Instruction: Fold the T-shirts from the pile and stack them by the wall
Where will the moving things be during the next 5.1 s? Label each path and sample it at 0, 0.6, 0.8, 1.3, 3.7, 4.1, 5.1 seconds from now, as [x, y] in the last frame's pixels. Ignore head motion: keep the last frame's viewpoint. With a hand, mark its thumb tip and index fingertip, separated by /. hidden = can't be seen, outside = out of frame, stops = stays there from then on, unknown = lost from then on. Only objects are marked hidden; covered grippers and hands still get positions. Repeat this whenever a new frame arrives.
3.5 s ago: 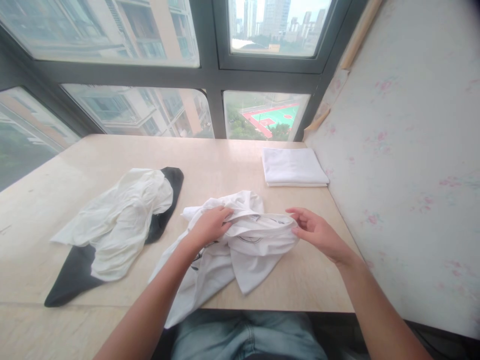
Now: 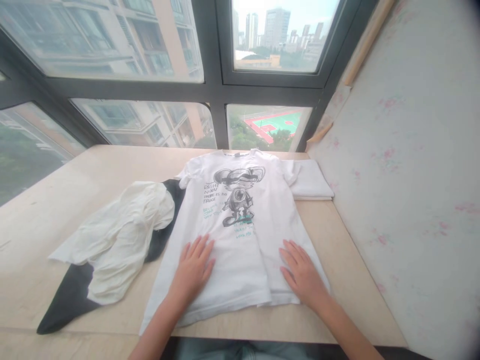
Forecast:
left hand: [211, 261]/[215, 244] [153, 334]/[168, 318] [151, 326]/[168, 313] [161, 259]/[163, 261] [121, 299]/[119, 286] unknown
right hand: [285, 268]/[280, 252] [319, 303]/[310, 291] [321, 302]/[309, 295] [314, 230]/[310, 231] [345, 255]/[341, 251] unknown

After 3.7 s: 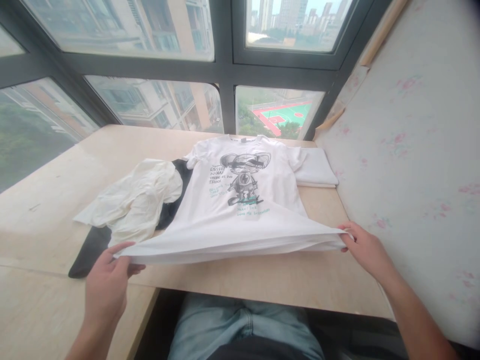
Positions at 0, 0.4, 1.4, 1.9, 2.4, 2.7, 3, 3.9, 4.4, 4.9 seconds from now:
white T-shirt with cartoon mouse print: [242, 198] hidden hidden hidden [255, 214] stops

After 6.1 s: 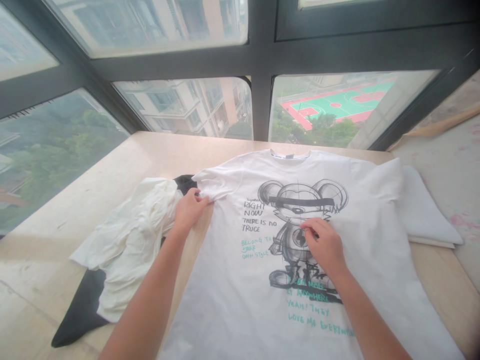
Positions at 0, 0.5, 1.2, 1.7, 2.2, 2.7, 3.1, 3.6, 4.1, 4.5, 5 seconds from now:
left hand: [208, 197]/[203, 192] [205, 197]/[200, 191] [202, 175]/[196, 178] [249, 171]/[245, 169] [217, 200]/[219, 189] [215, 208]/[228, 193] [220, 201]/[228, 199] [217, 203]/[223, 200] [218, 204]/[224, 206] [218, 211]/[221, 214] [220, 213]/[225, 207]
right hand: [309, 229]/[301, 230] [309, 229]/[301, 229] [309, 229]/[300, 229] [309, 229]/[300, 229] [300, 216]/[294, 213] [243, 165]/[244, 160] [242, 161]/[241, 156] [243, 160]/[239, 157] [241, 162]/[238, 159] [241, 160]/[235, 157] [236, 162]/[233, 157]

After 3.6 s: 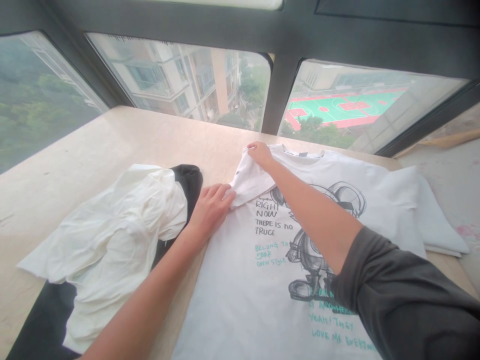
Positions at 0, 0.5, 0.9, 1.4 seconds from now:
left hand: [226, 199]/[233, 197] [228, 202]/[233, 204] [226, 209]/[229, 213] [228, 211]/[233, 205]

